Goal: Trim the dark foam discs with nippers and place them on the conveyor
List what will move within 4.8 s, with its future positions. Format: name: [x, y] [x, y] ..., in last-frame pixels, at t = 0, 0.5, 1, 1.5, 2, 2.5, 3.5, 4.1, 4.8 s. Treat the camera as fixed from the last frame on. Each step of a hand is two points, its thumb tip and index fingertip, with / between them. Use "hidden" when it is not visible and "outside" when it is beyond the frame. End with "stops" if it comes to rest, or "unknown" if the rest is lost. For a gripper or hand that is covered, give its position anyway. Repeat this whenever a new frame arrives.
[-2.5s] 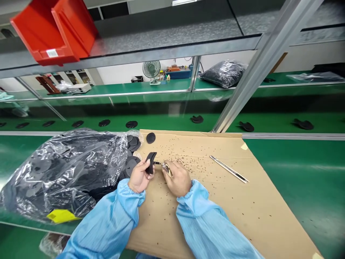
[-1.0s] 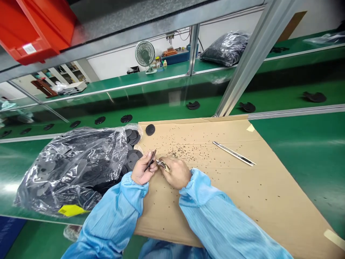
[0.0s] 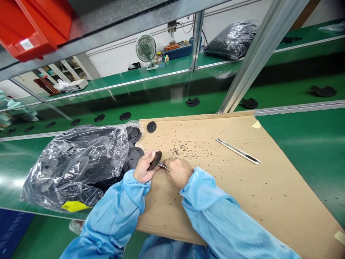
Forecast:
metal nippers: [163, 165] [169, 134] [175, 130] [181, 125] [179, 149] [178, 150] [175, 161] [189, 150] [185, 153]
curved dark foam piece: [155, 160] [165, 155] [169, 153] [161, 148] [162, 155] [161, 155] [163, 154] [144, 125] [143, 114]
dark foam disc: [151, 127] [151, 127] [161, 130] [172, 135] [166, 154] [164, 156] [161, 155] [147, 123] hidden
curved dark foam piece: [192, 102] [192, 102] [192, 102] [192, 102] [192, 102] [192, 102] [192, 102] [192, 102] [185, 101]
left hand: [157, 152]/[157, 152] [157, 151]/[157, 147] [159, 157]/[163, 150] [155, 148]/[159, 144] [163, 154]/[164, 148] [164, 156]/[165, 151] [160, 155]/[164, 153] [147, 123]/[144, 118] [182, 106]/[179, 105]
right hand: [170, 169]/[165, 168] [166, 138]/[165, 135] unknown

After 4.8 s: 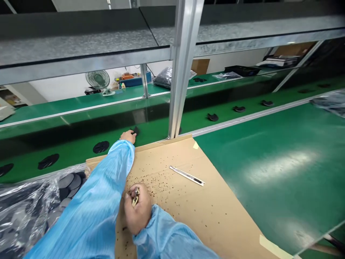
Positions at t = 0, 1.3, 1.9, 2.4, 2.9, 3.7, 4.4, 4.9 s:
metal nippers: [135, 198] [136, 197] [120, 205] [120, 204] [125, 201] [116, 216] [117, 219] [118, 218]
curved dark foam piece: [135, 132] [68, 231] [74, 222] [79, 220] [72, 218] [79, 233] [80, 234] [82, 236]
left hand: [136, 134]/[134, 133] [98, 205]/[101, 195] [98, 202]/[97, 207] [100, 202]/[99, 207] [93, 201]/[92, 200] [101, 205]/[104, 198] [101, 206]/[106, 198] [102, 209]/[107, 199]
right hand: [130, 196]/[130, 194] [122, 196]/[133, 180] [116, 208]/[116, 195] [122, 204]/[117, 196] [121, 203]/[119, 193] [117, 219]/[111, 208] [114, 224]/[110, 218] [121, 222]/[113, 217]

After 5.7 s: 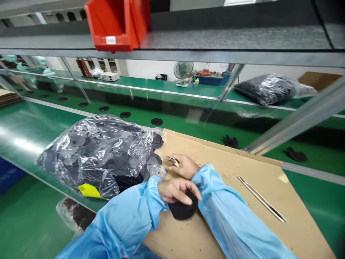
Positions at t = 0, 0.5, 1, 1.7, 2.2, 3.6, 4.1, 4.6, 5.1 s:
metal nippers: [174, 161] [172, 158] [216, 175] [208, 180] [208, 180] [199, 186] [220, 182] [220, 181] [213, 182]
curved dark foam piece: [183, 206] [189, 191] [194, 178] [176, 166] [179, 171] [180, 172] [170, 146] [172, 127] [172, 127]
dark foam disc: hidden hidden [206, 167] [194, 174] [196, 177] [191, 175] [185, 150] hidden hidden
curved dark foam piece: [231, 142] [231, 142] [231, 142] [231, 142] [231, 142] [231, 142] [231, 142] [231, 142] [221, 133]
right hand: [172, 167]/[170, 164] [164, 163]/[164, 160] [207, 172]/[211, 171] [201, 176]/[201, 171] [198, 177]/[198, 172] [198, 183]/[192, 177] [212, 175]/[210, 176] [212, 176]/[212, 176] [203, 176]/[214, 171]

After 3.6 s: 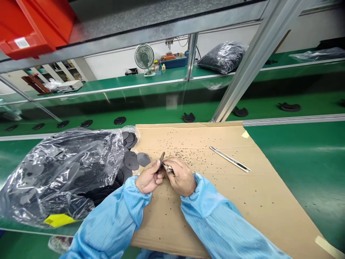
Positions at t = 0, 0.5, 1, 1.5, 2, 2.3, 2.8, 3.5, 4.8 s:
metal nippers: [169, 170] [188, 159] [190, 158] [184, 161] [182, 159] [169, 163] [168, 164] [170, 162] [163, 172]
curved dark foam piece: [161, 161] [148, 140] [146, 120] stops
dark foam disc: [161, 162] [153, 140] hidden hidden hidden hidden hidden hidden hidden
curved dark foam piece: [188, 117] [188, 117] [188, 117] [181, 113] [152, 157] [151, 159] [150, 161] [150, 159] [151, 164]
left hand: [160, 161]/[163, 163] [154, 139]/[149, 131] [181, 118]/[173, 112] [181, 115]/[178, 112] [152, 151]/[150, 147] [154, 155]/[153, 151] [154, 156]/[152, 153] [156, 157]/[150, 151] [156, 157]/[156, 155]
right hand: [168, 168]/[161, 165] [180, 155]/[179, 156] [181, 155]/[182, 155] [174, 159]/[184, 150] [176, 158]/[178, 146] [166, 165]/[165, 153] [166, 167]/[164, 156] [170, 165]/[165, 156] [163, 175]/[158, 165]

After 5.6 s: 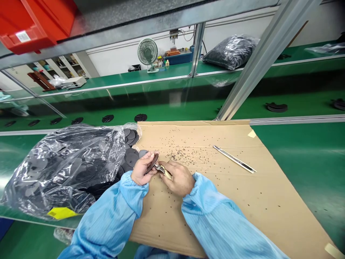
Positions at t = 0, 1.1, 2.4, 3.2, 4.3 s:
metal nippers: [163, 170] [174, 160] [179, 158] [182, 157] [178, 158]
curved dark foam piece: [153, 163] [140, 154] [159, 159] stops
dark foam disc: [143, 154] [143, 154] [166, 158] [167, 160] [166, 161]
left hand: [156, 155]/[157, 154] [141, 147]/[144, 143] [157, 155]/[156, 155] [163, 161]/[162, 152] [164, 160]/[163, 155]
right hand: [163, 175]/[158, 164] [171, 161]/[169, 154] [169, 159]/[170, 153] [172, 157]/[174, 151] [169, 158]/[171, 150]

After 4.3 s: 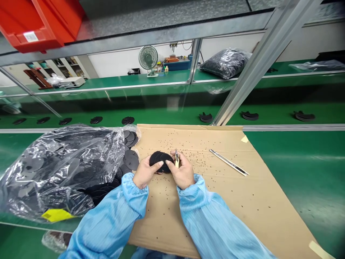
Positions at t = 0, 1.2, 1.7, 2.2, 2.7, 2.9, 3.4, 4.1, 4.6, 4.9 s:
metal nippers: [177, 160] [177, 160] [177, 160] [176, 160] [175, 161] [178, 160] [173, 164] [173, 166] [181, 161] [185, 161]
curved dark foam piece: [158, 160] [158, 160] [158, 160] [158, 161] [158, 162] [158, 161] [158, 159] [159, 160] [148, 116] [156, 117]
dark foam disc: [167, 163] [166, 163] [166, 162] [165, 163] [166, 163] [166, 162] [159, 161] [160, 162] [150, 115] hidden
left hand: [163, 162]/[162, 157] [164, 163]/[162, 154] [165, 164]/[161, 154] [163, 162]/[163, 156] [164, 164]/[163, 159] [164, 163]/[161, 159] [159, 158]/[160, 156] [161, 160]/[161, 157] [148, 120]/[147, 114] [177, 118]/[171, 114]
right hand: [168, 160]/[170, 153] [168, 160]/[170, 154] [168, 160]/[171, 154] [166, 161]/[169, 153] [165, 163]/[168, 156] [165, 163]/[169, 156] [165, 164]/[165, 159] [167, 163]/[166, 161] [175, 158]/[175, 155] [179, 156]/[179, 155]

